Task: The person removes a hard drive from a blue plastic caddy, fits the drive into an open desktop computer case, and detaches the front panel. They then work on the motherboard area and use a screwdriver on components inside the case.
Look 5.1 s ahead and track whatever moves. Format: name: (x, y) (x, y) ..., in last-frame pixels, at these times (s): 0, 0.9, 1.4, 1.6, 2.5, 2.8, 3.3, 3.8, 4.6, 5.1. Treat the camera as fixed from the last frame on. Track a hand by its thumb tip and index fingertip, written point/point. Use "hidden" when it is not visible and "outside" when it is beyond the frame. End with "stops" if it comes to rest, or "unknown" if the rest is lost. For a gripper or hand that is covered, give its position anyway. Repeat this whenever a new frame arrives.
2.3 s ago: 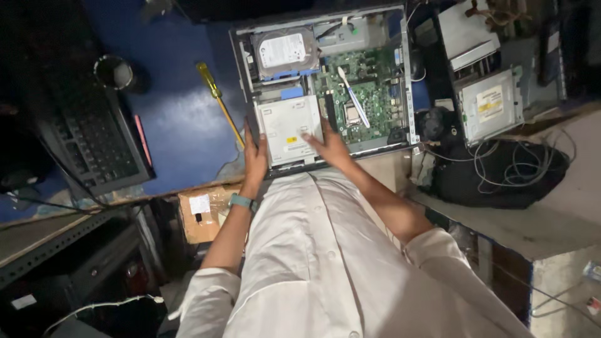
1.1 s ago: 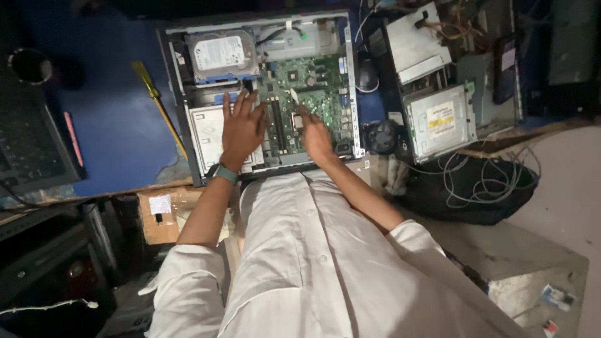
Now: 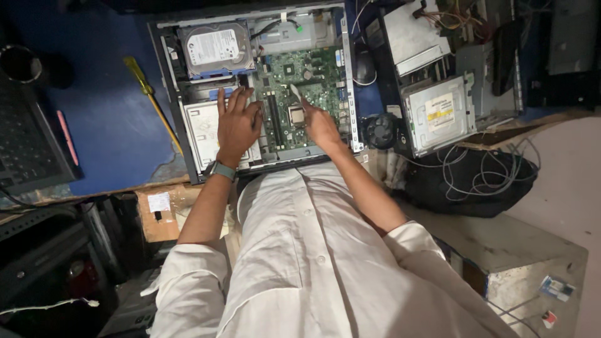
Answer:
white and blue toothbrush: (303, 102) (327, 79) (321, 72) (322, 73) (292, 107) (296, 135) (377, 83) (359, 88) hidden hidden
right hand: (312, 112)/(305, 93) (324, 88)/(327, 68) (319, 79)/(321, 55) (320, 79)/(321, 53) (300, 107)/(290, 101) (306, 134)/(291, 131) (373, 96)/(370, 87) (355, 91)/(349, 79) (351, 94)/(354, 97) (355, 86)/(350, 81)

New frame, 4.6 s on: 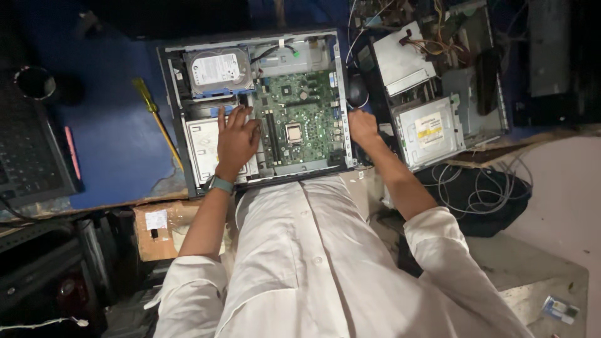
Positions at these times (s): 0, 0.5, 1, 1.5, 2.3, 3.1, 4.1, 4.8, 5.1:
white and blue toothbrush: hidden hidden hidden (358, 119) (358, 119) (358, 119) (358, 119) (348, 111) (351, 95)
left hand: (264, 122)/(265, 113) (263, 122)/(264, 114) (248, 117)/(253, 107) (200, 107)/(166, 95) (207, 119)/(173, 106) (206, 120)/(172, 107) (198, 122)/(168, 105) (176, 115)/(150, 96) (171, 110)/(146, 92)
right hand: (347, 115)/(350, 117) (350, 107)/(345, 103) (346, 107)/(346, 107) (277, 79)/(274, 71) (277, 83)/(270, 77) (274, 86)/(271, 82) (288, 94)/(290, 77) (345, 105)/(347, 105) (340, 89)/(347, 90)

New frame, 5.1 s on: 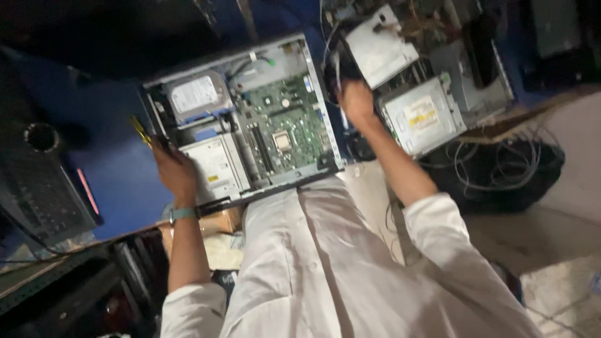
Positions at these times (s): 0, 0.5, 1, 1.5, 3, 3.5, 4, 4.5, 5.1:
white and blue toothbrush: (340, 89) (330, 75) (335, 57) (333, 52) (335, 68) stops
left hand: (169, 136)/(143, 123) (172, 140)/(147, 127) (182, 138)/(161, 126) (189, 138)/(168, 126) (290, 144)/(293, 137) (291, 139)/(293, 131) (294, 141)/(292, 130) (246, 142)/(237, 128) (234, 145)/(226, 137)
right hand: (331, 84)/(339, 83) (330, 95)/(332, 92) (333, 94)/(331, 84) (327, 82)/(322, 59) (294, 148)/(290, 143) (298, 143)/(292, 138) (297, 145)/(291, 139) (312, 105)/(311, 97) (333, 54)/(331, 46)

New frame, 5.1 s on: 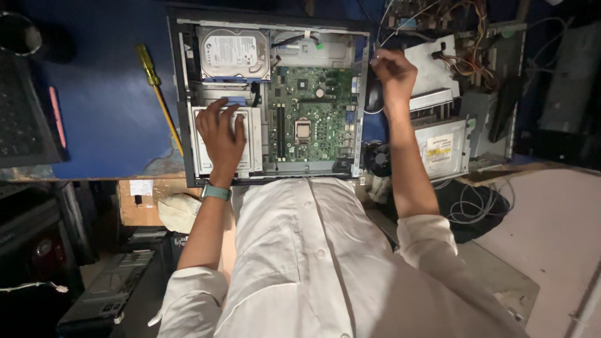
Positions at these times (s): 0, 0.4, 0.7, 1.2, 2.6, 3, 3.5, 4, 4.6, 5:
left hand: (241, 114)/(236, 103) (244, 116)/(240, 106) (246, 116)/(242, 107) (246, 115)/(243, 105) (243, 112)/(241, 103) (240, 110)/(238, 100) (235, 108)/(231, 95) (252, 118)/(235, 87) (246, 120)/(234, 88) (254, 119)/(241, 87)
right hand: (372, 57)/(373, 48) (350, 55)/(344, 47) (346, 66)/(345, 64) (310, 101)/(305, 94) (294, 100)/(289, 94) (289, 99)/(285, 90) (293, 96)/(296, 85) (345, 125)/(341, 115) (343, 78)/(344, 69) (351, 82)/(353, 59)

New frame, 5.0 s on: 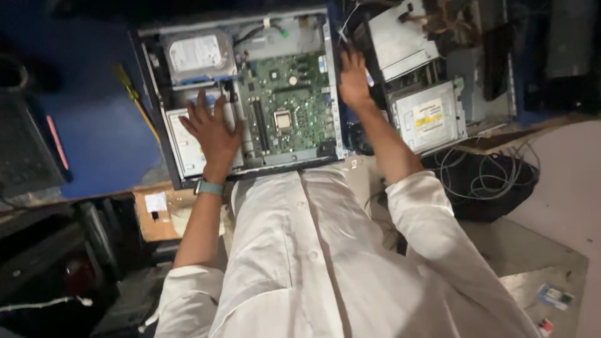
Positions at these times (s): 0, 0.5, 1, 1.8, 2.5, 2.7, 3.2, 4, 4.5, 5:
left hand: (243, 120)/(224, 91) (244, 126)/(243, 116) (235, 125)/(229, 114) (236, 125)/(232, 115) (237, 124)/(232, 114) (237, 124)/(231, 113) (234, 127)/(230, 117) stops
right hand: (335, 68)/(334, 45) (319, 102)/(320, 94) (287, 147)/(278, 146) (289, 151)/(286, 151) (288, 148)/(286, 149) (286, 150)/(285, 148) (289, 153)/(292, 151) (289, 157)/(290, 154) stops

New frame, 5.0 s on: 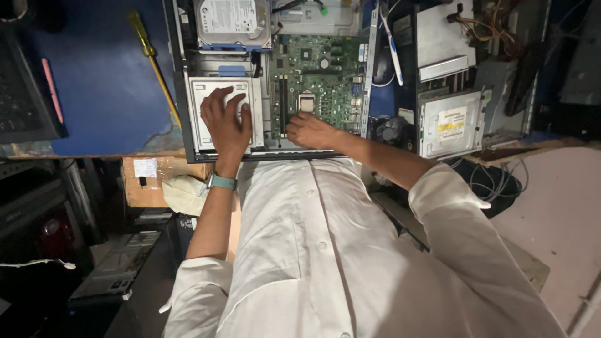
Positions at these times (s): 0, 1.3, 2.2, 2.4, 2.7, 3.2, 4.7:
white and blue toothbrush: (393, 51) (393, 51) (393, 51) (393, 51) (391, 34) (379, 33) (408, 15)
black computer mouse: (383, 69) (383, 69) (383, 69) (383, 69) (383, 69) (383, 69) (416, 23)
left hand: (246, 103)/(244, 92) (253, 95)/(253, 78) (260, 98)/(260, 78) (259, 98)/(262, 80) (269, 83)/(273, 71) (264, 44)/(268, 65) (237, 72)/(230, 85)
right hand: (292, 139)/(294, 138) (347, 53)/(352, 39) (351, 55)/(356, 27) (353, 56)/(355, 34) (383, 44)/(382, 39) (376, 46)/(376, 50) (395, 33)/outside

